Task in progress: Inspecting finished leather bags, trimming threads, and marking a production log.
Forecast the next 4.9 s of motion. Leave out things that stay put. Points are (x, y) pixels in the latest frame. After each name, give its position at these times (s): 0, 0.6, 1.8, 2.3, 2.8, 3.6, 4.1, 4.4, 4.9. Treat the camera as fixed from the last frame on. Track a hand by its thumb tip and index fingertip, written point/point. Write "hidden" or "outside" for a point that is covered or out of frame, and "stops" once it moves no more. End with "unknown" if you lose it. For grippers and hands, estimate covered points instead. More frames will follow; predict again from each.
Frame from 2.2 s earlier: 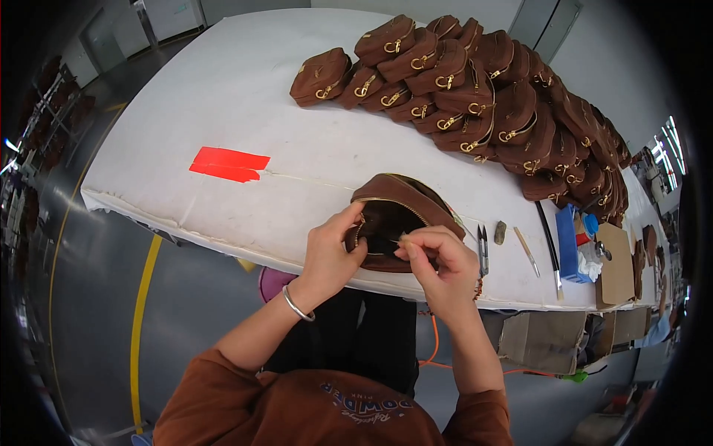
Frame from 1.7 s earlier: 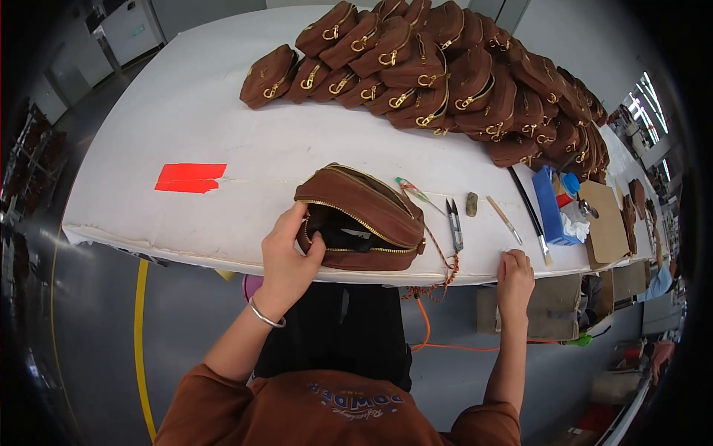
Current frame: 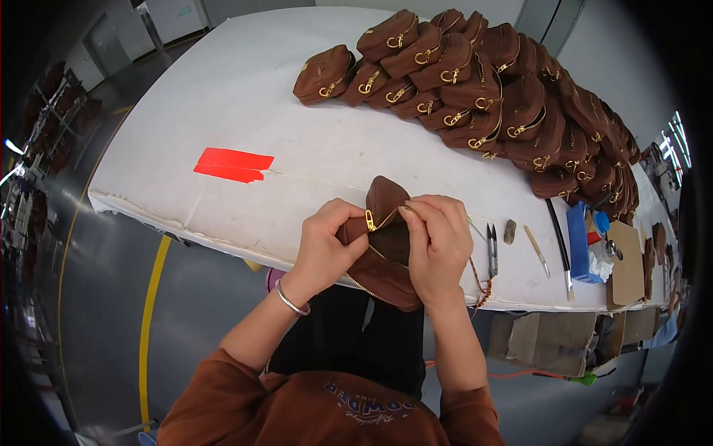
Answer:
brown leather zip bag: (385, 240) (401, 250) (410, 241) (409, 245) (397, 247) (380, 232) (384, 234) (385, 233) (372, 221)
left hand: (361, 232)/(363, 217) (392, 244)/(393, 233) (386, 250)/(390, 232) (378, 243)/(377, 226) (357, 224)/(352, 208) (330, 206)/(335, 199) (333, 206)/(339, 203) (316, 201)/(333, 200) (393, 288)/(387, 260)
right hand: (409, 212)/(415, 205) (400, 203)/(409, 199) (399, 246)/(393, 246) (416, 252)/(413, 251) (533, 291)/(535, 288) (414, 258)/(401, 238) (409, 263)/(445, 214) (416, 261)/(449, 216) (415, 243)/(440, 218)

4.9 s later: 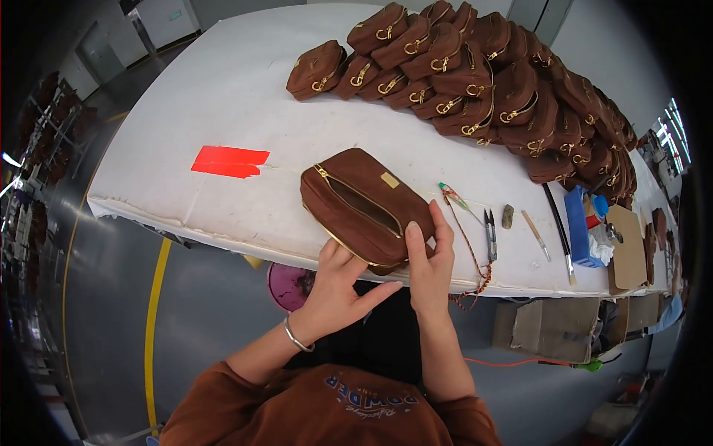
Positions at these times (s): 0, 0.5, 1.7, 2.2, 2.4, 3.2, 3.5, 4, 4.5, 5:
brown leather zip bag: (365, 209) (362, 205) (383, 202) (372, 198) (355, 188) (351, 188) (355, 184) (346, 180) stops
black thread snips: (490, 234) (490, 234) (490, 234) (490, 234) (490, 234) (487, 217) (406, 246) (391, 242) (404, 235) (407, 257)
left hand: (389, 274)/(382, 246) (376, 254)/(383, 232) (397, 206)/(405, 200) (390, 215)/(397, 203) (363, 208)/(367, 200) (369, 197)/(374, 209) (366, 190)/(377, 194) (357, 185)/(370, 195) (365, 177)/(374, 195) (359, 179)/(372, 184)
right hand: (410, 228)/(434, 202) (393, 244)/(407, 206) (424, 187)/(427, 189) (413, 194)/(418, 186) (421, 209)/(432, 189) (488, 240)/(493, 198) (386, 247)/(401, 213) (375, 233)/(376, 211) (395, 228)/(391, 206) (399, 259)/(395, 240)

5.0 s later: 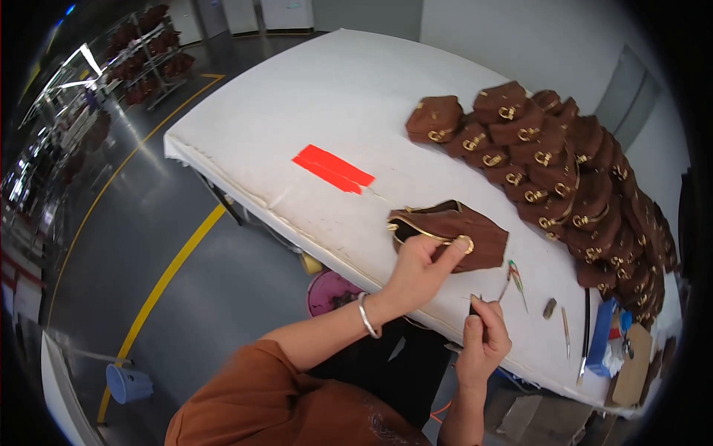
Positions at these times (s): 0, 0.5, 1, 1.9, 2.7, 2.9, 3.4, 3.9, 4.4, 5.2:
brown leather zip bag: (451, 235) (454, 243) (452, 251) (467, 268) (454, 263) (455, 264) (450, 268) stops
black thread snips: (476, 316) (481, 325) (446, 354) (520, 279) (476, 301) (464, 296) (507, 288) (501, 293) stops
left hand: (466, 240)/(471, 247) (463, 251)/(465, 261) (442, 249)/(458, 253) (444, 227)/(458, 236) (446, 257)/(450, 247) (447, 257)/(451, 249) (440, 253)/(439, 249) (453, 248)/(446, 242) (458, 257)/(446, 252) (440, 274)/(438, 270)
right hand: (466, 316)/(470, 299) (455, 324)/(489, 298) (421, 340)/(432, 338) (503, 261)/(501, 252) (454, 289)/(463, 283) (448, 288)/(459, 282) (484, 276)/(485, 283) (486, 279)/(479, 280) (481, 280)/(475, 281) (481, 282)/(474, 284)

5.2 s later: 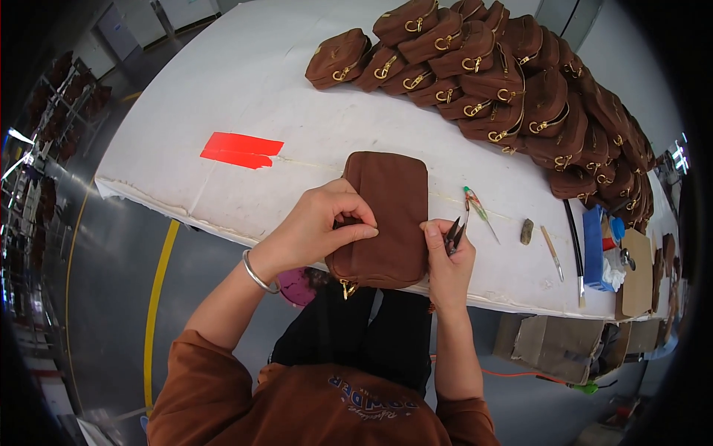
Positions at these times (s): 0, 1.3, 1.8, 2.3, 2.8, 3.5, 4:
black thread snips: (453, 237) (451, 239) (496, 227) (497, 228) (478, 233) (448, 245) (452, 245)
left hand: (371, 231)/(368, 226) (370, 216)/(347, 178) (371, 241)/(377, 200) (356, 218)/(372, 208) (349, 217)/(365, 216) (366, 233)/(357, 226) (362, 229)/(363, 218)
right hand: (430, 224)/(422, 228) (431, 225)/(427, 227) (487, 222)/(496, 214) (487, 223)/(492, 218) (454, 221)/(454, 216) (424, 234)/(423, 227) (428, 236)/(426, 227)

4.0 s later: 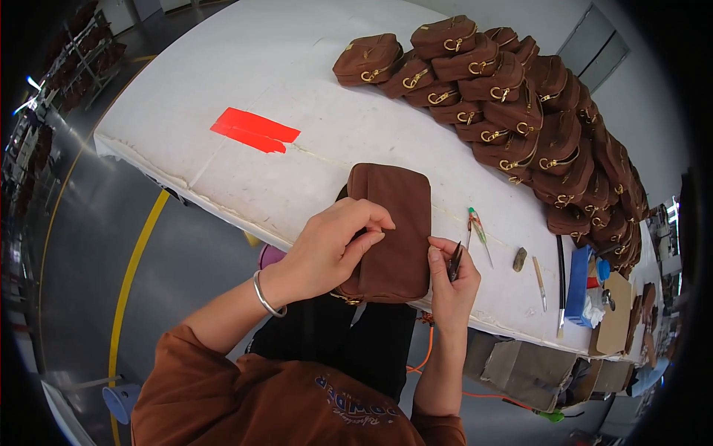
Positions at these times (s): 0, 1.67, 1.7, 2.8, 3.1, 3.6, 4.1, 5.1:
brown leather zip bag: (385, 232) (378, 231) (377, 231) (374, 232) stops
black thread snips: (455, 262) (384, 252) (387, 253) (403, 262) (391, 263) (389, 263) (357, 263) (358, 261)
left hand: (376, 233)/(379, 222) (367, 213)/(352, 219) (354, 209)/(339, 215) (345, 249)/(337, 246) (324, 231)/(325, 245) (337, 254)/(334, 251) (341, 252)/(337, 255) (320, 244)/(317, 247)
right hand: (433, 250)/(432, 240) (381, 255)/(382, 238) (385, 257)/(386, 239) (385, 264)/(397, 240) (374, 264)/(384, 240) (372, 264)/(382, 240) (360, 272)/(364, 258) (364, 268)/(367, 263)

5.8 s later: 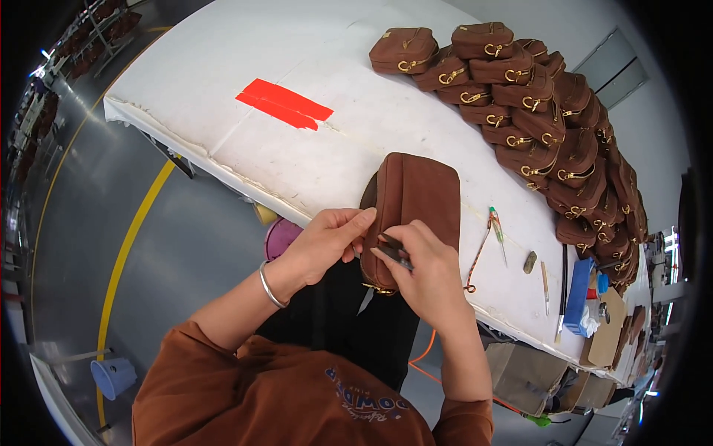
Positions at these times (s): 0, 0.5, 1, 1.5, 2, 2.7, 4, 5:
brown leather zip bag: (411, 221) (415, 222) (412, 209) (413, 206) (385, 184) (392, 196) (397, 197) (398, 201)
black thread snips: (396, 252) (339, 328) (445, 271) (458, 253) (463, 261) (448, 260) (446, 267) (453, 271)
left hand: (373, 210)/(377, 232) (385, 205)/(383, 219) (398, 201)/(410, 205) (410, 195)/(419, 206) (409, 204)/(411, 202) (421, 244)/(426, 237) (422, 251)/(427, 243) (422, 244)/(425, 242)
right hand: (387, 255)/(392, 240) (342, 334)/(348, 325) (426, 254)/(427, 255) (443, 245)/(438, 248) (451, 250)/(450, 244) (431, 258)/(440, 231) (429, 263)/(438, 237) (435, 263)/(442, 240)

